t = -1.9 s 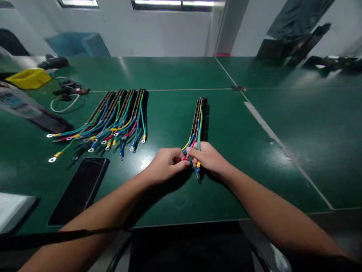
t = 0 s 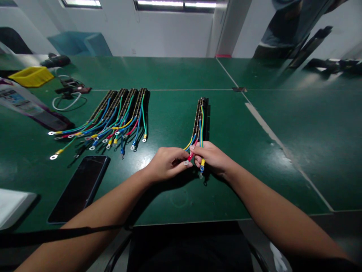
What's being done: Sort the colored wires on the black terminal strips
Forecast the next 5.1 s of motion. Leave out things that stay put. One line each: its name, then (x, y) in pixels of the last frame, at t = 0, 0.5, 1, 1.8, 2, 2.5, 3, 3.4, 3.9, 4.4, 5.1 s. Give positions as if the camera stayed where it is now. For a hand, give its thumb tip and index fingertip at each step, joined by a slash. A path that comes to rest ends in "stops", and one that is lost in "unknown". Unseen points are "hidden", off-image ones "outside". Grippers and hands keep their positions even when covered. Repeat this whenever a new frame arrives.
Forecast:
right hand: (189, 148)/(193, 156) (186, 154)/(189, 160) (187, 153)/(191, 161) (186, 153)/(192, 161) (186, 154)/(191, 162) (187, 150)/(191, 158) stops

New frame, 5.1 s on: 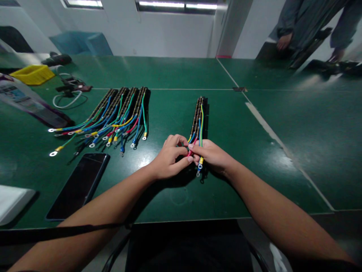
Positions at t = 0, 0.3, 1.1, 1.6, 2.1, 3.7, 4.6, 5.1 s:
black terminal strip with colored wires: (197, 128) (197, 127) (202, 127) stops
left hand: (192, 159)/(188, 161) (185, 150)/(183, 152) (178, 138)/(178, 138) (191, 164)/(185, 163) (187, 156)/(181, 159) (189, 155)/(183, 160) (188, 159)/(183, 163) (188, 160)/(183, 163)
right hand: (188, 145)/(192, 155) (189, 144)/(191, 150) (191, 145)/(194, 148) (189, 146)/(193, 151) stops

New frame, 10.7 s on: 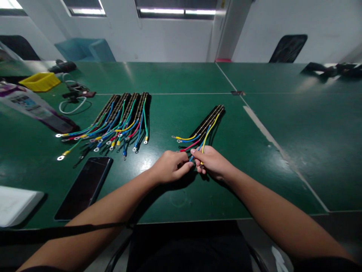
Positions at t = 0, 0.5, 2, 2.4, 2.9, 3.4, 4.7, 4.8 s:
left hand: (192, 164)/(186, 168) (190, 164)/(184, 168) (190, 165)/(187, 165) (190, 165)/(192, 162) (193, 162)/(193, 164) (190, 160)/(192, 160) (193, 155)/(192, 160) (192, 155)/(192, 159)

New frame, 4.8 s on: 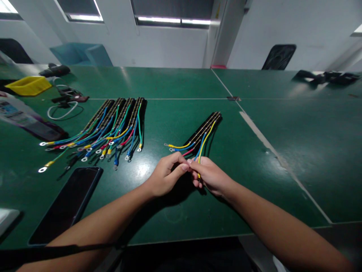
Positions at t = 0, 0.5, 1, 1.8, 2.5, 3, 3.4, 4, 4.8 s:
left hand: (188, 165)/(188, 170) (188, 164)/(186, 170) (189, 163)/(186, 170) (187, 172)/(182, 176) (188, 177)/(184, 180) (188, 177)/(184, 179) (188, 177)/(186, 178) (188, 176)/(186, 179) (184, 174)/(185, 168)
right hand: (186, 160)/(190, 170) (183, 161)/(188, 171) (183, 162)/(188, 170) (187, 160)/(192, 173) (189, 158)/(197, 171) (190, 158)/(196, 167) (191, 156)/(197, 168) (191, 159)/(198, 168) (189, 158)/(191, 170)

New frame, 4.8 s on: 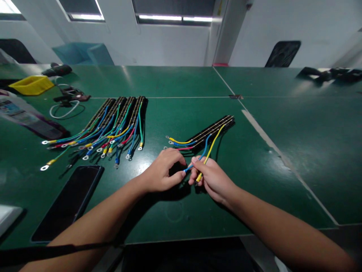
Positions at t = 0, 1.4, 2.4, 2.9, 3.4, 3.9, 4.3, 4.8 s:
left hand: (185, 173)/(186, 167) (186, 172)/(182, 175) (185, 172)/(184, 176) (186, 172)/(183, 174) (187, 177)/(184, 177) stops

